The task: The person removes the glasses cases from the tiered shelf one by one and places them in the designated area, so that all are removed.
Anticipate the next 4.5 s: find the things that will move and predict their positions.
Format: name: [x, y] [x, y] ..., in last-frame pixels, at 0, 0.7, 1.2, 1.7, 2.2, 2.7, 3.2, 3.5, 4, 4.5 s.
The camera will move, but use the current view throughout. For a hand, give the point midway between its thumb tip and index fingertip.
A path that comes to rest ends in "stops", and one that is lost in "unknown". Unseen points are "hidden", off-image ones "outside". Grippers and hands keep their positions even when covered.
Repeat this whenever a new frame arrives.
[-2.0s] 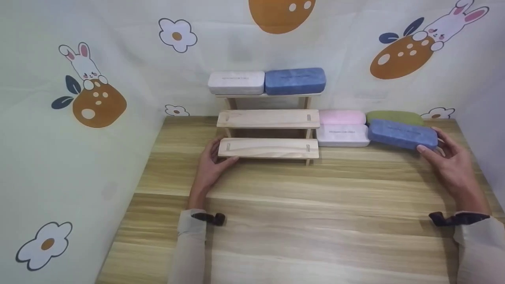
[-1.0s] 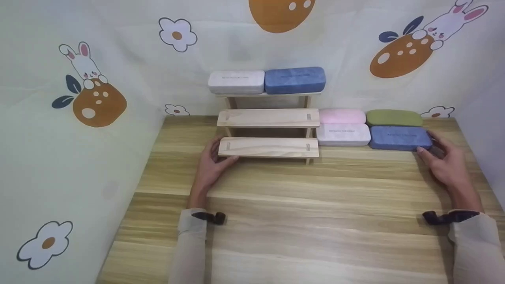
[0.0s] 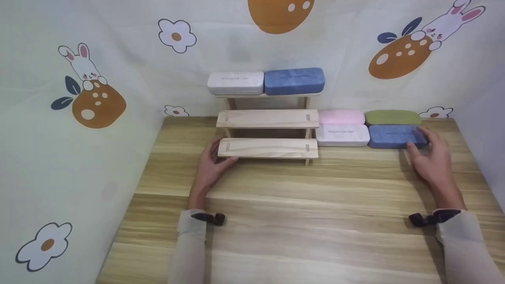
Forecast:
blue glasses case: [294, 81] [294, 81] [294, 81] [294, 81] [294, 81] [294, 81] [294, 81] [295, 83] [300, 86] [305, 94]
right hand: [413, 136] [374, 123] [343, 115] [325, 102] [317, 87] [311, 80] [311, 80] [310, 83] [314, 88] [322, 95]

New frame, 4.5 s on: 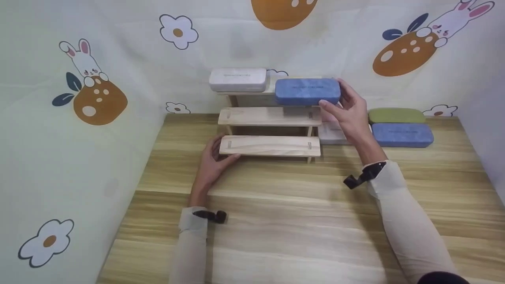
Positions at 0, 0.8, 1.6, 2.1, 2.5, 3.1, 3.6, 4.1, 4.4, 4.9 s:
blue glasses case: [308, 92] [327, 109] [343, 125] [355, 129] [357, 142] [353, 150] stops
right hand: [325, 92] [345, 113] [358, 128] [370, 136] [372, 145] [366, 153] stops

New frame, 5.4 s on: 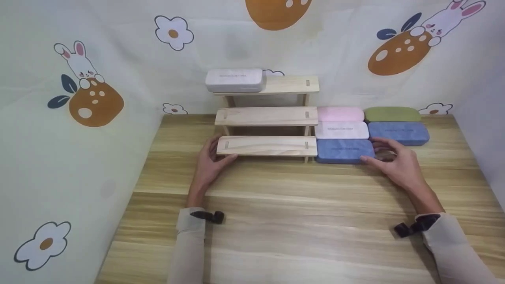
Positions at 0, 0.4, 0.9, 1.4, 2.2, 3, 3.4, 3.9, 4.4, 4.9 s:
right hand: [364, 150] [365, 142] [335, 134] [306, 120] [277, 99] [258, 84] [255, 81] [252, 81] [249, 83] [248, 86]

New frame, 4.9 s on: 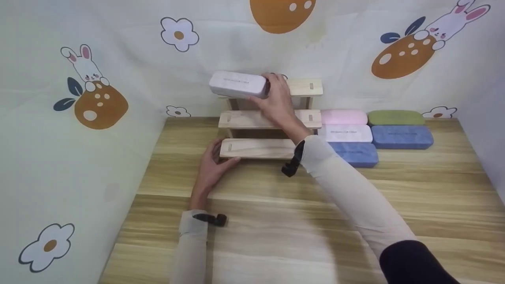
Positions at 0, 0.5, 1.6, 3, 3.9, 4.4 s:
white glasses case: [238, 84] [242, 84] [263, 97] [316, 114] [350, 131] [370, 131]
right hand: [251, 89] [254, 87] [281, 101] [334, 120] [370, 134] [391, 135]

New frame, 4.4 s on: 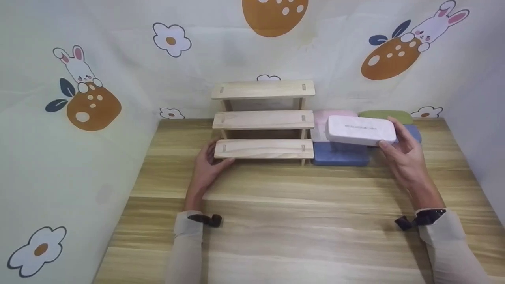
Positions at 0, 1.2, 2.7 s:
white glasses case: [361, 130] [399, 149] [399, 155]
right hand: [381, 134] [420, 152] [417, 155]

